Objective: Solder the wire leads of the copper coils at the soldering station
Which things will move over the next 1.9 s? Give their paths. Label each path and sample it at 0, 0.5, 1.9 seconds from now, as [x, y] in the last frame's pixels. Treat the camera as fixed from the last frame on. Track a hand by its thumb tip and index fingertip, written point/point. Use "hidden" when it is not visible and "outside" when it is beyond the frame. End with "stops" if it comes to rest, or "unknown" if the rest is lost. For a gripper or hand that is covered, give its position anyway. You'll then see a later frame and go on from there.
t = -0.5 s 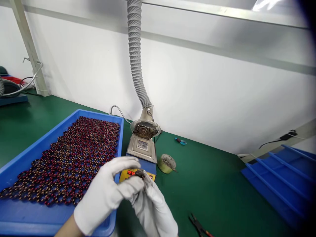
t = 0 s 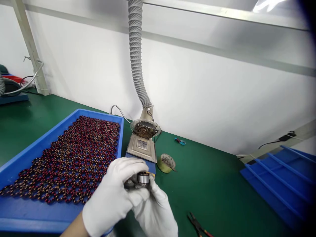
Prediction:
copper-wound coil with metal core: [143, 178] [138, 188] hidden
left hand: [139, 187]/[145, 168] [133, 173]/[136, 177] [135, 165]/[138, 163]
right hand: [152, 179]/[145, 172] [146, 188]/[140, 174] unknown

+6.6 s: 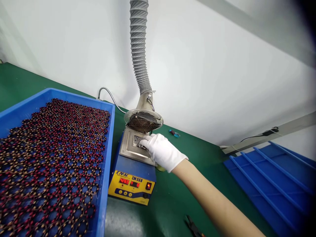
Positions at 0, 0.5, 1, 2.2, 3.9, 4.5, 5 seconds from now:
copper-wound coil with metal core: [144, 143] [165, 136] outside outside outside hidden hidden
right hand: [153, 148]/[144, 147] [161, 142]/[159, 135] outside outside outside unknown

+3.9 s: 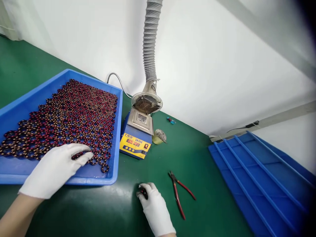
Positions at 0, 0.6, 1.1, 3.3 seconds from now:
copper-wound coil with metal core: [142, 192] [180, 160] [168, 148] [162, 156]
left hand: [90, 156]/[91, 152] [177, 163]/[188, 155] [163, 152]/[174, 144] [170, 148]/[168, 145]
right hand: [142, 193]/[139, 187] [190, 160]/[182, 157] [167, 151]/[163, 141] unknown

